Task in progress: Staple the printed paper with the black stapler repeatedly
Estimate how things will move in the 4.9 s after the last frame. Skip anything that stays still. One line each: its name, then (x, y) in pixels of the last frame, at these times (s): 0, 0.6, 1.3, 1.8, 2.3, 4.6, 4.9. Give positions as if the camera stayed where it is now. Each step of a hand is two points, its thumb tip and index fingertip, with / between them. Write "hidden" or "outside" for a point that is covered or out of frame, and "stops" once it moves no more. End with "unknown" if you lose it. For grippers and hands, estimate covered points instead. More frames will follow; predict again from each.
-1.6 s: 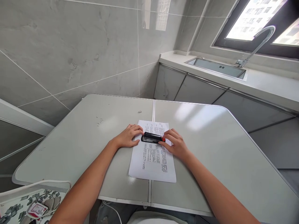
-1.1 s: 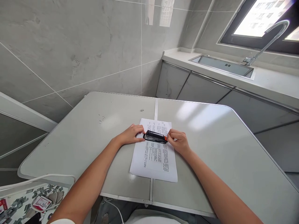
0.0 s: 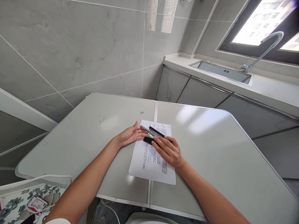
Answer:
black stapler: (154, 136) (162, 133) (160, 142) stops
small strip of staples: hidden (142, 126) (139, 123) (142, 124) hidden (172, 115) (172, 115)
left hand: (138, 121)/(147, 129) (141, 125)/(144, 127) (140, 123)/(140, 125) (142, 125)/(142, 127) (143, 131)/(141, 135) (140, 123)/(141, 126) (140, 123)/(140, 125)
right hand: (158, 145)/(151, 145) (165, 139)/(163, 135) (150, 159)/(161, 175) unknown

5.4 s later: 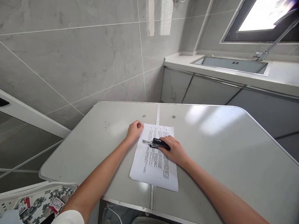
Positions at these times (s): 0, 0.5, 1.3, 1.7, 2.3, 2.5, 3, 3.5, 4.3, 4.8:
black stapler: (160, 144) (161, 144) (161, 143) (161, 144) (161, 144) (161, 144) (158, 151) (185, 128) (176, 131) (175, 131)
printed paper: (155, 156) (155, 156) (155, 156) (155, 156) (155, 156) (155, 156) (155, 156) (157, 157) (157, 166) (157, 167)
left hand: (143, 125)/(143, 126) (144, 119)/(147, 120) (146, 143)/(149, 144) (148, 144)/(151, 145) (147, 145)/(151, 145) (144, 143)/(146, 145) (152, 147)/(151, 145) (151, 139)/(153, 133) (153, 146)/(156, 138) (154, 147)/(156, 138)
right hand: (161, 146)/(159, 141) (161, 146)/(159, 142) (160, 146)/(159, 142) (160, 146)/(159, 142) (161, 146)/(159, 142) (161, 147)/(159, 142) (159, 151)/(156, 148) (181, 130)/(183, 126) (177, 134)/(171, 127) (176, 134)/(170, 128)

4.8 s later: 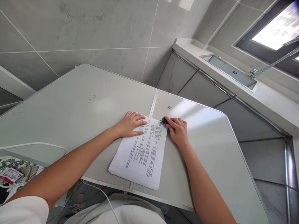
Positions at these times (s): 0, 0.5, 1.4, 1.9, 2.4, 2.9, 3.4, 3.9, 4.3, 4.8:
black stapler: (166, 121) (166, 122) (165, 122) (171, 123) (139, 135) (169, 144) (170, 147) (170, 147) (171, 147) (161, 150)
printed paper: (141, 151) (142, 152) (142, 152) (140, 149) (137, 147) (168, 157) (169, 157) (169, 157) (169, 158) (161, 161)
left hand: (143, 133)/(147, 125) (143, 132)/(147, 125) (144, 133)/(148, 125) (142, 131)/(146, 124) (133, 112)/(136, 112) (133, 115)/(136, 113) (120, 99)/(114, 107) (115, 96)/(115, 101) stops
right hand: (169, 124)/(164, 117) (169, 124)/(164, 118) (168, 124)/(161, 119) (175, 126)/(172, 118) (144, 140)/(142, 132) (170, 149)/(169, 145) (193, 124)/(195, 130) (191, 125)/(192, 130) (185, 153)/(172, 137) (165, 161)/(154, 151)

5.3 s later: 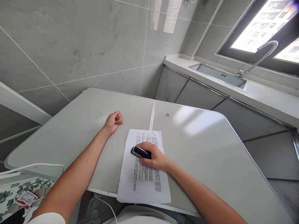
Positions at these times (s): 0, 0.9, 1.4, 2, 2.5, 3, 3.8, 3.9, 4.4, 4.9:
black stapler: (142, 153) (122, 145) stops
printed paper: (143, 167) (120, 157) stops
small strip of staples: (167, 115) (167, 115) (151, 113) (132, 110) stops
left hand: (120, 112)/(115, 119) (104, 107)/(99, 115) (106, 107)/(101, 115) (108, 108)/(102, 116) (110, 108)/(106, 117) (110, 109)/(108, 116) (116, 111)/(116, 119) stops
right hand: (141, 160)/(136, 151) (124, 139)/(123, 135) (167, 116)/(164, 116) (134, 111)/(132, 107) (177, 120)/(175, 119) (185, 125)/(184, 125) stops

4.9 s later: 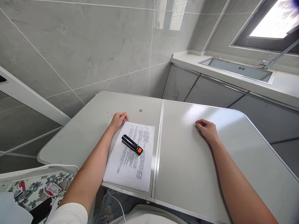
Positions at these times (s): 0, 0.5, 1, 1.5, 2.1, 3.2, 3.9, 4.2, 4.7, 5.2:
black stapler: (132, 144) (132, 144) (132, 144) (132, 144) (132, 144) (132, 144) (158, 140) stops
printed paper: (131, 156) (131, 156) (131, 156) (131, 156) (140, 156) (161, 154) stops
left hand: (127, 112)/(128, 120) (135, 120)/(135, 120) (135, 124)/(134, 126) (134, 123)/(134, 124) (134, 120)/(134, 121) (146, 133)/(151, 131) (147, 137)/(153, 131) (146, 139)/(150, 135) stops
right hand: (197, 124)/(195, 124) (198, 125)/(195, 124) (191, 125)/(189, 125) (148, 145)/(149, 142) (156, 144)/(153, 148) (175, 135)/(180, 142) (162, 144)/(160, 139) (164, 140)/(161, 135) stops

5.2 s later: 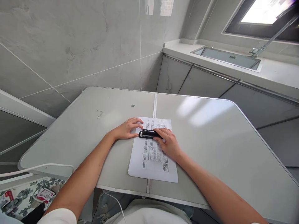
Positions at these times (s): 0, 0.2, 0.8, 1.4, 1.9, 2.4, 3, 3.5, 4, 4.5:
black stapler: (151, 134) (151, 134) (151, 135) (150, 135) (150, 135) (154, 133) (155, 131) stops
left hand: (140, 135)/(143, 131) (139, 135)/(143, 131) (140, 135)/(143, 132) (140, 135)/(143, 131) (140, 135)/(143, 131) (140, 135)/(143, 131) (145, 136)/(145, 131) (146, 136)/(144, 132) (146, 136)/(144, 131) (129, 113)/(139, 108)
right hand: (156, 136)/(152, 131) (155, 136)/(152, 131) (155, 137)/(152, 132) (154, 137)/(151, 132) (154, 137)/(150, 132) (158, 134)/(154, 129) (162, 130)/(160, 127) (171, 129)/(178, 138) (167, 127)/(167, 133) (160, 134)/(157, 130)

